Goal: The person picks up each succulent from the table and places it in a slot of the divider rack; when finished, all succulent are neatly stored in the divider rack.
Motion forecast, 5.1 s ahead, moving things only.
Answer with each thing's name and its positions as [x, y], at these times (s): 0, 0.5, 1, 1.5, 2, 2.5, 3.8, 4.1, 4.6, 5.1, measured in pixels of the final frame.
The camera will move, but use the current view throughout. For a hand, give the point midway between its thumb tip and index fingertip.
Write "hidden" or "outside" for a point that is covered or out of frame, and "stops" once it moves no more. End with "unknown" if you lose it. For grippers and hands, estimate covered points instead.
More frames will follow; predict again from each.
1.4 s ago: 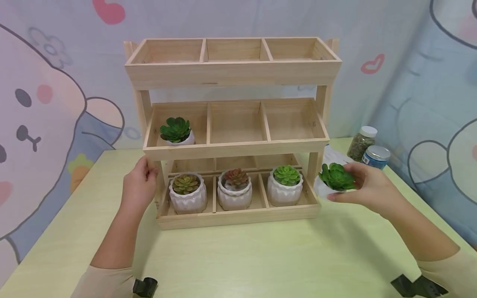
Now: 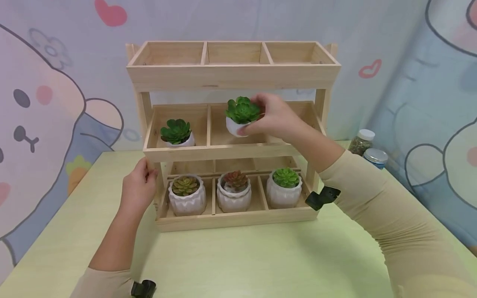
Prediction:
green succulent in small white pot: [241, 117] [234, 124] [234, 128] [235, 129] stops
right hand: [241, 123] [234, 128] [235, 131] [236, 131] [246, 131] [268, 140] [350, 167] [362, 170] [372, 174] [369, 184]

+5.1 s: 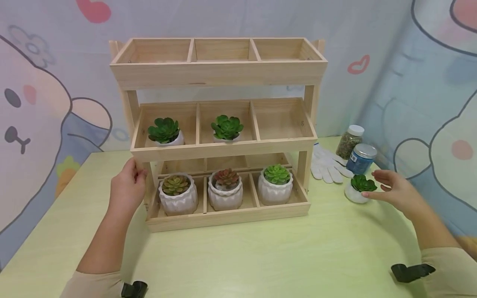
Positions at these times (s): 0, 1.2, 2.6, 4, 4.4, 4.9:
green succulent in small white pot: [361, 189] [360, 188] [339, 158] [284, 121] [281, 123] [280, 124]
right hand: [358, 179] [350, 187] [331, 163] [278, 124] [276, 126] [275, 128]

